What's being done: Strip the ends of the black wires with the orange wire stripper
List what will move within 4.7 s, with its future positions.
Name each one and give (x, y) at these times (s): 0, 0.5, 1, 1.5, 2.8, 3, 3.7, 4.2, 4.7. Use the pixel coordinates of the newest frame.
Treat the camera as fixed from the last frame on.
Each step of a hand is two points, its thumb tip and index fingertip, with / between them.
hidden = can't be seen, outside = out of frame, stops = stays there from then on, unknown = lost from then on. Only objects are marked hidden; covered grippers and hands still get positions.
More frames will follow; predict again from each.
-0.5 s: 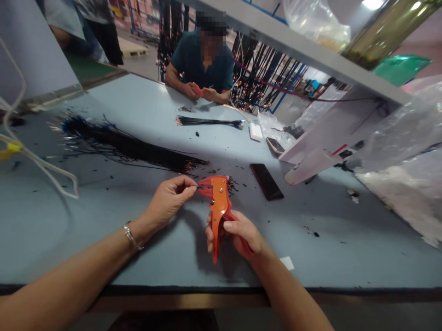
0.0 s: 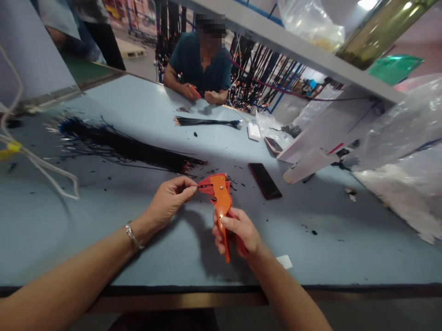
orange and red wire stripper: (222, 206) (223, 201) (220, 205) (220, 205) (209, 206) (207, 203) (210, 200) (225, 201) (239, 196)
single black wire: (196, 187) (189, 179) (196, 186) (194, 183) (199, 197) (200, 197) (204, 195) (206, 193) (186, 180)
left hand: (199, 188)/(196, 191) (191, 179)/(186, 182) (198, 187)/(195, 189) (195, 185)/(192, 190) (203, 202)/(198, 210) (202, 202)/(199, 207) (214, 197)/(208, 202) (211, 194)/(207, 200) (185, 181)/(187, 181)
right hand: (221, 217)/(216, 221) (227, 215)/(213, 210) (224, 225)/(210, 219) (224, 225)/(210, 218) (207, 230)/(207, 218) (210, 225)/(210, 210) (215, 219)/(217, 213) (224, 216)/(217, 212) (242, 210)/(229, 202)

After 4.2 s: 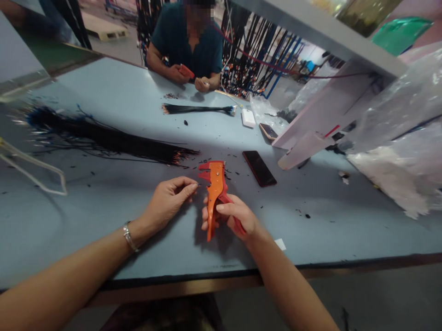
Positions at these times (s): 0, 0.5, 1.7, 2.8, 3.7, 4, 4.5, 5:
orange and red wire stripper: (216, 191) (230, 186) (230, 187) (225, 189) (217, 194) (220, 191) (204, 194) (217, 191)
single black wire: (197, 185) (175, 172) hidden hidden hidden hidden hidden hidden
single black wire: hidden hidden hidden (124, 178) (113, 183) (119, 187) (130, 188) (125, 188)
left hand: (201, 185)/(198, 192) (174, 173)/(177, 173) (152, 163)/(155, 164) (188, 177)/(191, 176) (184, 180)/(187, 181) (188, 179)/(190, 179) (197, 180)/(199, 177) (194, 178)/(194, 182)
right hand: (216, 207)/(209, 203) (234, 199)/(221, 192) (232, 201)/(220, 193) (228, 204)/(216, 195) (213, 219)/(208, 206) (214, 214)/(214, 203) (213, 210)/(213, 190) (215, 214)/(212, 201)

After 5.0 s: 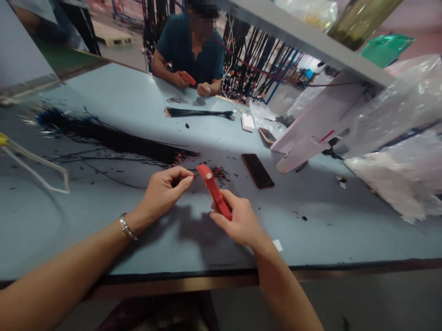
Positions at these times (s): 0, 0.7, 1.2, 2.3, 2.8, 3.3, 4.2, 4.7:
left hand: (194, 178)/(194, 182) (187, 181)/(187, 186) (187, 183)/(187, 187) (194, 190)/(193, 196) (195, 188)/(197, 193) (195, 184)/(199, 184) (191, 180)/(193, 182) (191, 179)/(191, 181)
right hand: (214, 213)/(211, 201) (204, 211)/(200, 204) (204, 208)/(202, 203) (198, 207)/(203, 206) (199, 205)/(206, 208) (202, 199)/(210, 205) (225, 203)/(213, 203) (224, 215)/(209, 212)

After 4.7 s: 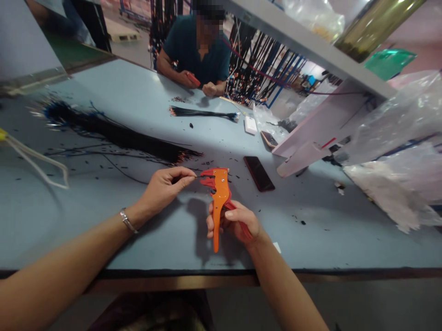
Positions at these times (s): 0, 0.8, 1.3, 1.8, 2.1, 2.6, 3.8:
right hand: (226, 215)/(211, 211) (216, 224)/(208, 215) (212, 221)/(209, 215) (212, 223)/(208, 216) (212, 221)/(210, 218) (210, 221)/(209, 218) (202, 220)/(208, 225)

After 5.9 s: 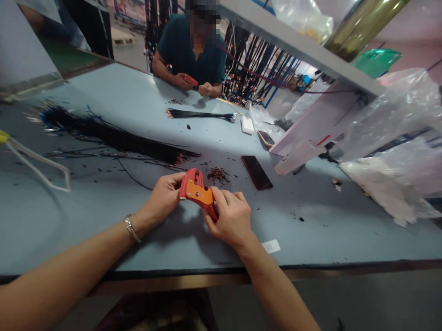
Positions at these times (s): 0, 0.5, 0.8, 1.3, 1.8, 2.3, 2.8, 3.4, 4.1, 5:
orange and red wire stripper: (201, 195) (202, 193) (210, 189) (210, 190) (209, 190) (208, 191) (210, 190) (219, 197) (225, 201) (213, 203)
single black wire: (138, 183) (142, 183) (137, 182) (136, 182) (139, 183) (138, 184) (137, 185) (131, 180) stops
left hand: (198, 189)/(199, 188) (204, 189)/(201, 191) (198, 184)/(196, 192) (196, 189)/(196, 196) (197, 191)/(196, 197) (197, 191)/(195, 198) (196, 189)/(196, 194) (183, 175)/(184, 176) stops
right hand: (206, 209)/(210, 188) (205, 208)/(208, 189) (203, 207)/(202, 205) (202, 204)/(201, 204) (202, 205)/(204, 206) (199, 205)/(205, 209) (201, 200)/(206, 204) (223, 203)/(213, 208) (228, 204)/(216, 206) (217, 205)/(203, 206)

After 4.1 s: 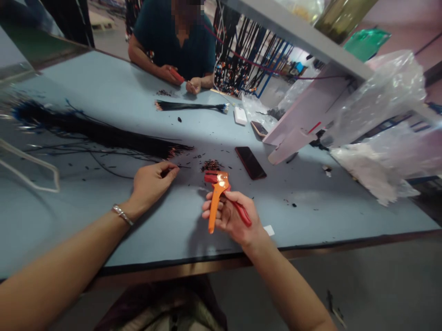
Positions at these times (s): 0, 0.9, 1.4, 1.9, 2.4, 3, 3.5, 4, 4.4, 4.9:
orange and red wire stripper: (219, 192) (207, 194) (221, 189) (210, 180) (225, 182) (232, 180) (243, 187) (238, 180) (223, 190) (218, 183)
right hand: (222, 195)/(210, 198) (212, 196)/(198, 198) (225, 190)/(211, 190) (214, 182)/(201, 182) (229, 183)/(217, 183) (237, 183)/(221, 181) (245, 188)/(233, 187) (239, 180)/(232, 183) (226, 198)/(215, 200) (218, 192)/(214, 196)

